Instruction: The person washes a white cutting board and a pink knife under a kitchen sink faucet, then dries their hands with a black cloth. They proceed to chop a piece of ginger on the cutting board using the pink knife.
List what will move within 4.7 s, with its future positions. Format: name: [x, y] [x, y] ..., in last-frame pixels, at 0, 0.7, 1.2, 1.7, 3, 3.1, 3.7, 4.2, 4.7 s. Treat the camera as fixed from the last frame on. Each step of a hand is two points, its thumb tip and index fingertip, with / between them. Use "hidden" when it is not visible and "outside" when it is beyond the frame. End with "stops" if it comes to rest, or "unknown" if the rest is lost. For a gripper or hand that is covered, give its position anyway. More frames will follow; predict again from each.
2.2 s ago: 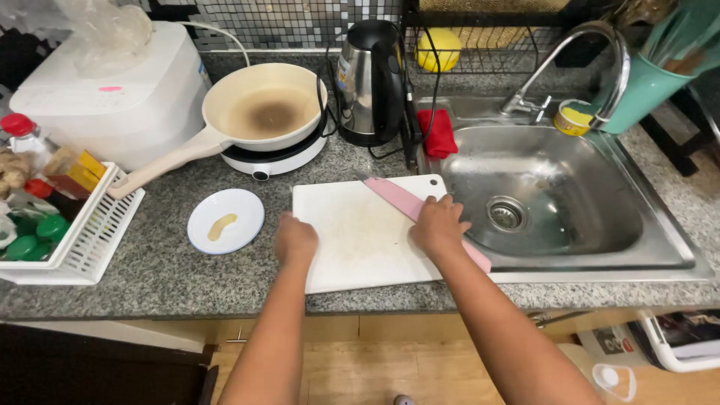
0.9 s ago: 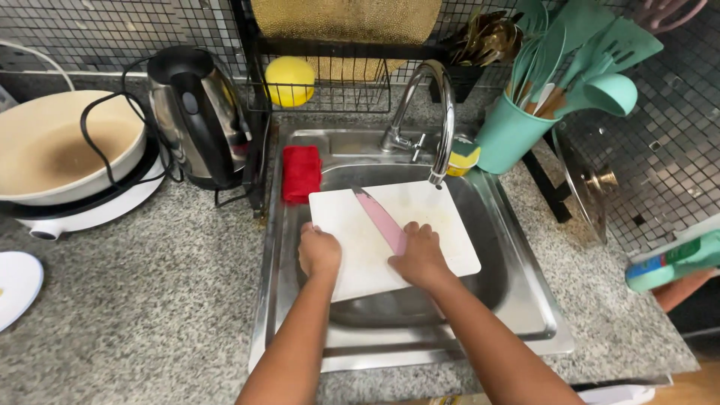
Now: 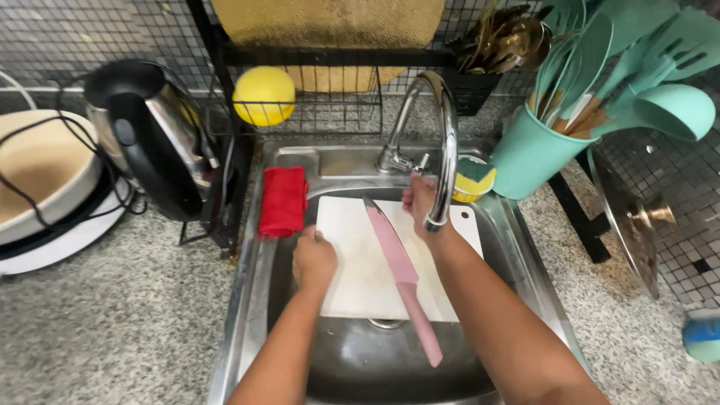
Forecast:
white cutting board: [396, 260] [397, 263] [386, 268] [378, 270] [388, 261] [388, 262] [384, 266] [385, 261] [382, 258]
pink knife: [404, 279] [404, 279] [389, 261] [421, 238] [451, 242] [456, 247] [442, 258] [385, 259] [392, 250]
left hand: [318, 233]/[317, 229] [317, 236]/[316, 231] [314, 246]/[313, 244] [307, 249]/[306, 247] [356, 248]/[326, 242] [352, 252]/[312, 250] [308, 249]/[306, 249] [303, 245]/[302, 244] [303, 240]/[302, 239]
right hand: [413, 174]/[411, 184] [407, 181]/[422, 172] [385, 276]/[390, 259] [408, 251]/[429, 234] [437, 239]/[451, 232] [445, 242]/[455, 233] [426, 250]/[438, 239] [378, 249]/[400, 236] [378, 245]/[408, 241]

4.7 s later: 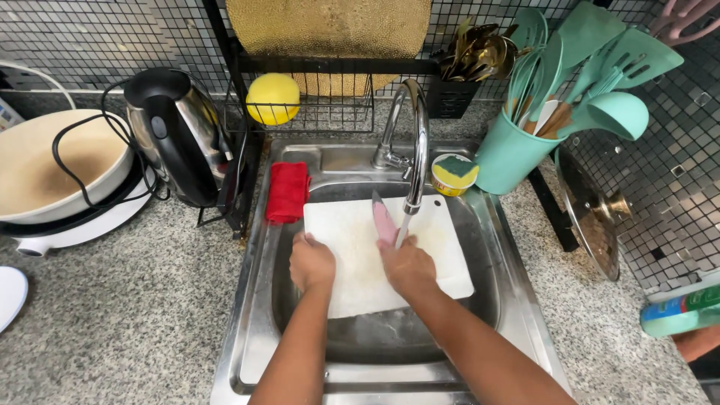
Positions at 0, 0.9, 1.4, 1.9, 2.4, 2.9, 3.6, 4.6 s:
white cutting board: [385, 254] [396, 257] [388, 260] [399, 262] [382, 255] [383, 252] [390, 267] [371, 246]
pink knife: [394, 245] [389, 282] [424, 269] [400, 275] [408, 277] [420, 270] [431, 272] [447, 272]
left hand: [309, 235]/[307, 235] [320, 239]/[319, 242] [313, 240]/[312, 240] [321, 241]/[320, 242] [306, 238]/[305, 239] [307, 239]/[306, 240] [318, 262]/[318, 267] [298, 225]/[299, 229]
right hand: [381, 241]/[410, 239] [368, 254]/[385, 251] [416, 234]/[425, 230] [384, 238]/[398, 230] [387, 238]/[402, 235] [398, 234]/[417, 231] [405, 253]/[426, 231] [420, 243]/[448, 231]

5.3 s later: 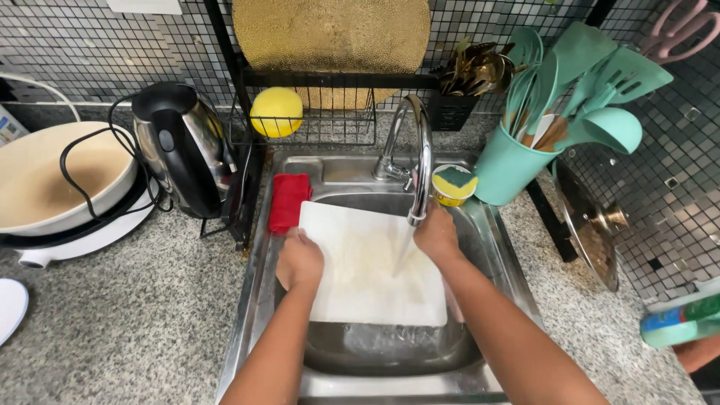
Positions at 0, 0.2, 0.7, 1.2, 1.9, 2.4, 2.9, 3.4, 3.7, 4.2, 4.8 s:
white cutting board: [369, 268] [374, 266] [372, 261] [372, 260] [368, 248] [362, 238] [357, 238] [361, 239] [360, 246] [366, 274] [319, 313]
pink knife: [443, 264] [428, 238] [419, 211] [418, 226] [446, 275] [440, 280] [435, 278] [430, 280] [439, 284] [453, 303] [417, 351]
left hand: [302, 232]/[302, 232] [305, 227]/[303, 228] [303, 221]/[301, 222] [303, 221]/[301, 221] [300, 214]/[299, 215] [289, 216]/[290, 214] [285, 220]/[284, 212] [290, 229]/[289, 219] [282, 229]/[281, 221] [301, 263]/[274, 256] [247, 303]/[221, 297]
right hand: [421, 215]/[425, 208] [410, 198]/[417, 177] [400, 175]/[413, 142] [405, 171]/[408, 184] [420, 237]/[443, 233] [413, 244]/[447, 234] [409, 239]/[437, 231] [409, 245]/[437, 237] [412, 245]/[443, 236] [428, 252]/[436, 259] [384, 294]/[392, 301]

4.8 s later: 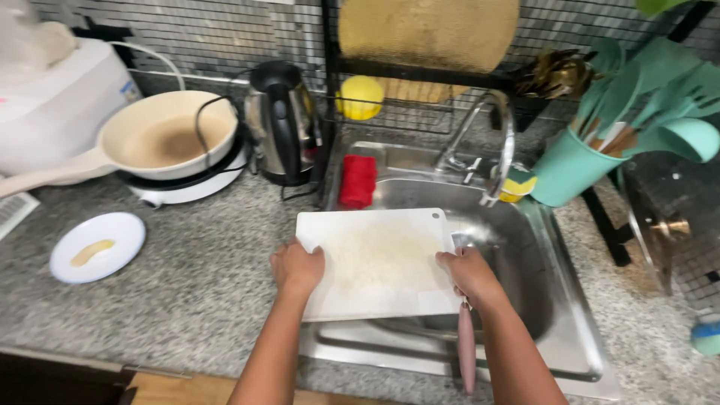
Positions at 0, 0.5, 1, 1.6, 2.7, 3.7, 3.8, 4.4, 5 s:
white cutting board: [379, 264] [287, 278] [228, 279] [221, 270] stops
pink knife: [464, 304] [375, 321] [315, 320] [240, 260] [253, 273] stops
left hand: [319, 249]/[296, 244] [232, 263]/[209, 252] [186, 274]/[171, 257] [203, 270]/[203, 244] [196, 275]/[197, 246] [211, 260]/[210, 243] [238, 249]/[239, 243] [392, 258]/[399, 245] [420, 257]/[421, 247]
right hand: [438, 253]/[443, 262] [341, 283]/[354, 275] [280, 289]/[313, 273] [200, 267]/[245, 242] [207, 273]/[212, 242] [242, 265]/[241, 242] [270, 257]/[271, 243] [436, 266]/[430, 258] [444, 267]/[443, 251]

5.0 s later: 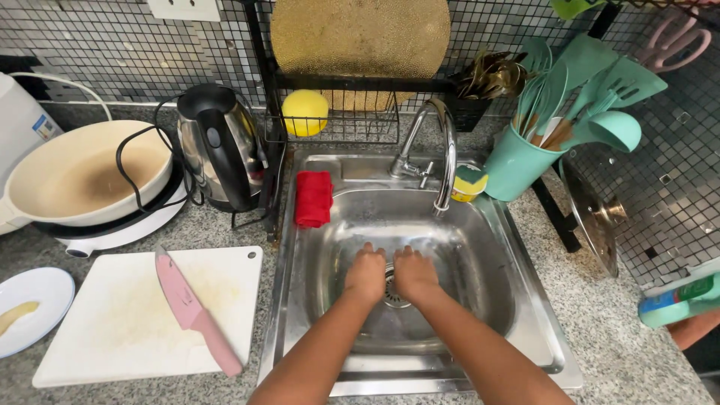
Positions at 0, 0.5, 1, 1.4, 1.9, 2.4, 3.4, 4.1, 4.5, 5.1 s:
left hand: [377, 266]/[379, 256] [425, 301]/[436, 271] [404, 306]/[416, 282] [354, 276]/[359, 260] [370, 303]/[379, 268] [348, 285]/[353, 275] [343, 305]/[333, 268] [433, 308]/[412, 275] [472, 317]/[448, 282] [475, 348]/[451, 306]
right hand: [402, 276]/[400, 259] [379, 299]/[359, 273] [375, 305]/[373, 304] [379, 294]/[376, 280] [394, 299]/[395, 280] [387, 282]/[385, 277] [352, 325]/[364, 282] [438, 331]/[440, 285] [486, 338]/[488, 288] [488, 366]/[492, 313]

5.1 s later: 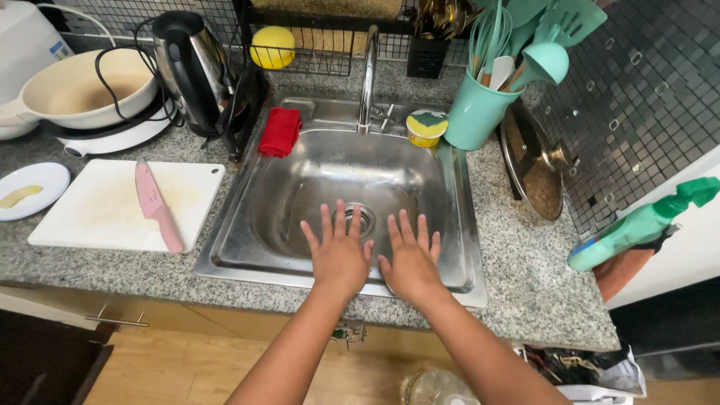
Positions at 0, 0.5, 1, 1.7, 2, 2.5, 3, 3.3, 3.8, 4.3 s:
dark gray and orange cloth: [624, 268] [624, 268] [624, 268] [609, 266] [627, 305] [623, 294] [634, 309] [628, 296] [628, 315] [637, 306]
left hand: [369, 243]/[354, 207] [415, 246]/[401, 208] [600, 285]/[586, 251] [637, 278]/[615, 268] [622, 277]/[642, 279] [602, 276]/[622, 282] [602, 277]/[622, 278] [625, 271]/[646, 270] [615, 271]/[619, 284] [643, 273]/[660, 267]
right hand: [381, 261]/[393, 220] [417, 267]/[430, 224] [614, 296]/[621, 270] [623, 277]/[622, 268] [637, 278]/[641, 283] [649, 274]/[622, 268] [653, 277]/[642, 268] [656, 281]/[646, 258] [637, 301]/[645, 263] [661, 286]/[649, 266]

